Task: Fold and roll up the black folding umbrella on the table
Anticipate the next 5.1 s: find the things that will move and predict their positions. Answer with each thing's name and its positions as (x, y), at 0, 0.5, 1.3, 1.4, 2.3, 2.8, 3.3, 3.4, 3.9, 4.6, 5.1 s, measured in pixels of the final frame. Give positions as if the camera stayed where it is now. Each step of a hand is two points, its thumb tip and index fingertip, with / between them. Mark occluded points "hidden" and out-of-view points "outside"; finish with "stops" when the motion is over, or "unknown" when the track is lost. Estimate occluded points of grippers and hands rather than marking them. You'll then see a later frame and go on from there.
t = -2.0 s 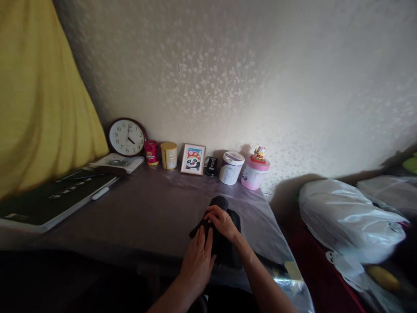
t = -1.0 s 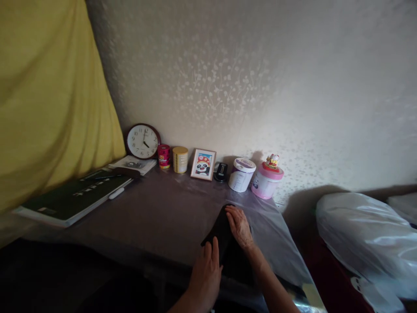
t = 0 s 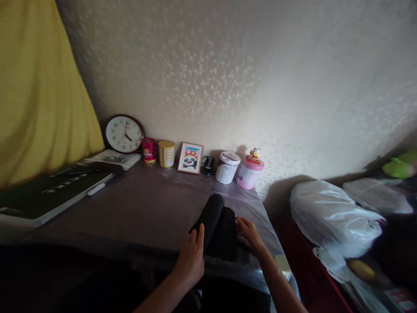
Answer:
left hand: (194, 256)/(203, 225) (197, 256)/(202, 225) (196, 253)/(201, 224) (196, 254)/(201, 224) (195, 256)/(200, 225) (196, 256)/(201, 230) (196, 251)/(199, 231) (199, 245)/(200, 230) (199, 249)/(204, 225) (197, 250)/(203, 224) (199, 247)/(203, 223)
right hand: (237, 218)/(234, 220) (229, 213)/(230, 221) (229, 212)/(230, 220) (228, 210)/(228, 218) (217, 200)/(216, 202) (211, 201)/(213, 198) (205, 205)/(204, 201) (205, 206)/(203, 202) (204, 217)/(199, 215) (216, 196)/(212, 193) (232, 202)/(229, 202)

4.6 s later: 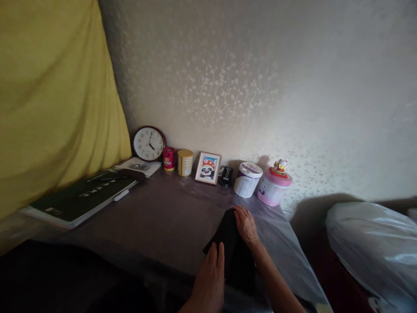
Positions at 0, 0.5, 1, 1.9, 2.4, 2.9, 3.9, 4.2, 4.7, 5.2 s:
right hand: (235, 213)/(231, 209) (254, 222)/(250, 221) (253, 237)/(249, 240) (236, 224)/(234, 227) (230, 223)/(232, 218) unknown

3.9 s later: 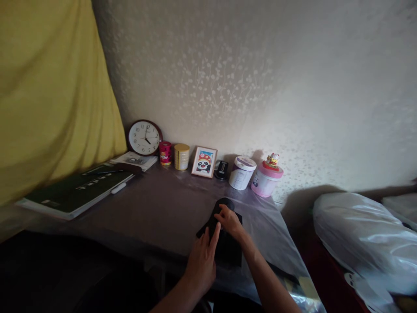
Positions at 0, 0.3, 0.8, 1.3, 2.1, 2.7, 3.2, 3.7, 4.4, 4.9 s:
left hand: (206, 261)/(217, 225) (205, 262)/(216, 229) (206, 259)/(212, 230) (206, 258)/(213, 230) (208, 257)/(213, 229) (206, 257)/(213, 229) (208, 255)/(209, 227) (205, 254)/(206, 227) (205, 252)/(205, 238) (205, 253)/(205, 222)
right hand: (217, 215)/(216, 207) (213, 216)/(209, 212) (221, 222)/(214, 217) (220, 211)/(215, 207) (243, 223)/(240, 221) (234, 219)/(236, 214) (228, 214)/(231, 209) (221, 210)/(222, 204) (217, 218)/(213, 209) (215, 223)/(210, 218)

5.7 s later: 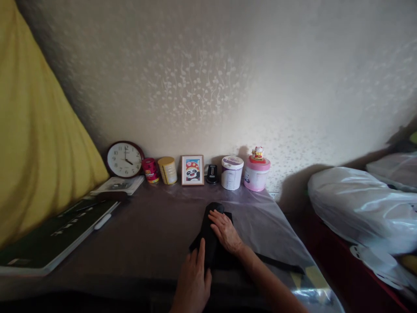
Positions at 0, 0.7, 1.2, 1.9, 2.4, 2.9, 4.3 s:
right hand: (213, 226)/(207, 216) (237, 212)/(233, 216) (227, 215)/(223, 216) (227, 224)/(220, 220) (225, 224)/(220, 216) (226, 214)/(224, 223) (220, 215)/(222, 211)

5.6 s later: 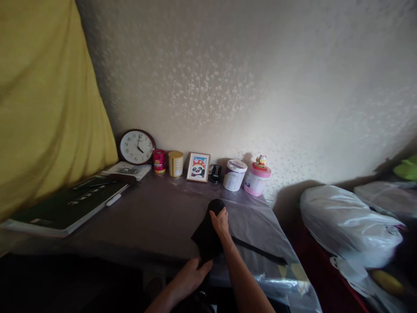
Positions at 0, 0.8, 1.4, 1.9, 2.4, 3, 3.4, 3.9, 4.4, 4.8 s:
black folding umbrella: (210, 235) (211, 236) (210, 237) (215, 232) (224, 225) (223, 225) (226, 229) stops
left hand: (215, 259)/(213, 269) (218, 258)/(222, 273) (223, 267)/(222, 277) (210, 274)/(206, 254) (232, 256)/(233, 257) (216, 261)/(211, 237) (231, 257)/(227, 241) (234, 254)/(234, 241) (228, 258)/(218, 238) (222, 261)/(217, 235)
right hand: (212, 212)/(223, 207) (212, 211)/(223, 207) (213, 211)/(222, 208) (219, 209)/(224, 209) (232, 203)/(229, 204) (229, 208)/(231, 205) (233, 208)/(227, 209) (234, 208)/(222, 215) (226, 210)/(227, 209) (227, 212)/(226, 212)

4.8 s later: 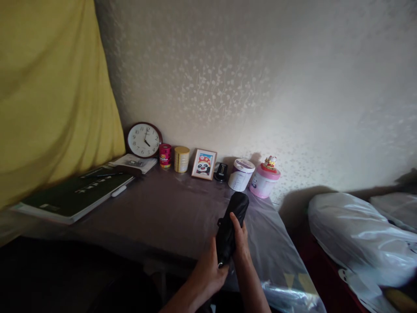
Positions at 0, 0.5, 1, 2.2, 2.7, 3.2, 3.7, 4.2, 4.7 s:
black folding umbrella: (229, 232) (231, 232) (230, 233) (229, 235) (225, 232) (221, 235) (221, 238) stops
left hand: (226, 264)/(220, 236) (221, 266)/(217, 234) (224, 267)/(218, 233) (220, 271)/(219, 229) (227, 256)/(211, 222) (215, 257)/(215, 225) (213, 259)/(220, 232) (212, 260)/(219, 235) (210, 264)/(217, 235)
right hand: (232, 213)/(231, 213) (233, 214)/(234, 213) (232, 214)/(233, 212) (231, 217)/(232, 214) (231, 219)/(227, 218) (226, 228)/(234, 219) (230, 235)/(229, 233) (222, 227)/(222, 228) (219, 226)/(217, 231)

